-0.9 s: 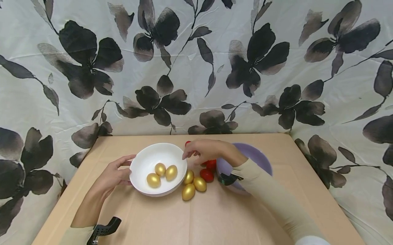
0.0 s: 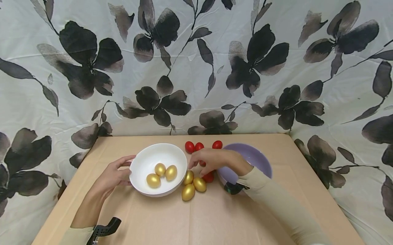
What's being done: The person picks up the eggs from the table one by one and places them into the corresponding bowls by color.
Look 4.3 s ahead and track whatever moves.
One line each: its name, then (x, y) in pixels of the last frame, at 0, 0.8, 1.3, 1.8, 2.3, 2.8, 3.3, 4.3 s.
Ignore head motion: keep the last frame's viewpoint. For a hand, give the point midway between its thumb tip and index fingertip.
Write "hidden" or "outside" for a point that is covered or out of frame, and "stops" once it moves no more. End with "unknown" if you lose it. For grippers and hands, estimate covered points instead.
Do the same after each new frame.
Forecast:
gold egg: (200, 184) (200, 184) (200, 185) (200, 185) (200, 185) (200, 180) (199, 174) (190, 162)
right hand: (193, 174) (195, 184) (197, 187) (198, 189) (197, 187) (196, 184) (196, 178) (187, 164)

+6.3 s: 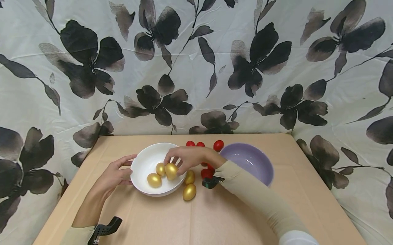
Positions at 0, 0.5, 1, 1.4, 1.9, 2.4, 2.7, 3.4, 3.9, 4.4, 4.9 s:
gold egg: (171, 171) (169, 174) (168, 175) (166, 175) (165, 178) stops
right hand: (169, 172) (166, 176) (165, 177) (164, 178) (163, 183) (164, 178) (169, 174) (184, 173) (189, 172) (189, 173) (186, 179)

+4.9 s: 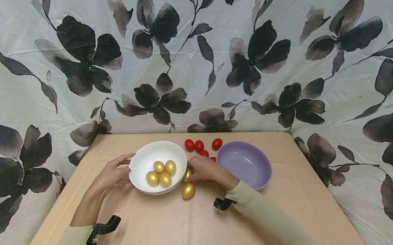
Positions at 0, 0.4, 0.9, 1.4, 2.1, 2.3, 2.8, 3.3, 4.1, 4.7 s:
gold egg: (189, 174) (190, 169) (191, 166) (192, 161) (189, 154) (186, 155) (179, 160) (175, 164) (172, 167) (172, 171)
right hand: (185, 178) (186, 173) (187, 167) (189, 161) (185, 156) (182, 157) (175, 162) (172, 166) (171, 170) (173, 167)

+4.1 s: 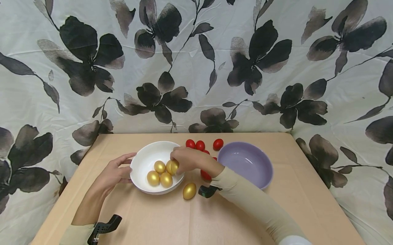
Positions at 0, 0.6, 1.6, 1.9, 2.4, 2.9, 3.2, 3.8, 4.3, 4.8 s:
gold egg: (190, 191) (190, 191) (190, 191) (190, 191) (190, 191) (190, 193) (191, 194) (192, 188) (188, 180) (181, 173)
right hand: (172, 170) (175, 167) (186, 177) (188, 183) (188, 192) (187, 195) (188, 196) (189, 190) (185, 184) (178, 176)

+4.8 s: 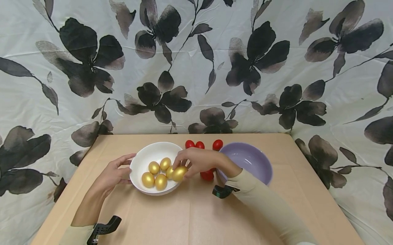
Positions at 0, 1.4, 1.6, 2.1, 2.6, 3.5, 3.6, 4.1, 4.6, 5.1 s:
gold egg: (180, 174) (169, 180) stops
left hand: (131, 163) (131, 163) (131, 163) (131, 163) (131, 147) (162, 142) (166, 142) (179, 143) (192, 150) (203, 158)
right hand: (177, 176) (172, 170) (175, 168) (183, 165) (200, 154) (251, 138) (255, 140) (262, 150) stops

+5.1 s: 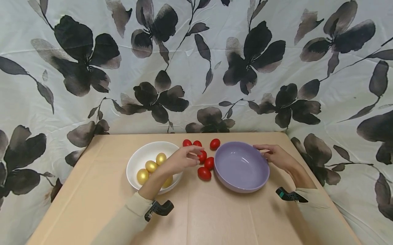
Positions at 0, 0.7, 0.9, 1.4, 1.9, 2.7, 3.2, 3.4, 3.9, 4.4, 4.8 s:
red egg: (204, 174) (204, 174) (204, 174) (205, 175) (205, 177) (206, 177) (208, 175) (210, 171) (218, 163) (226, 160) (232, 159)
left hand: (201, 157) (207, 167) (207, 170) (203, 173) (205, 177) (207, 178) (210, 176) (212, 171) (220, 163) (227, 160) (234, 161)

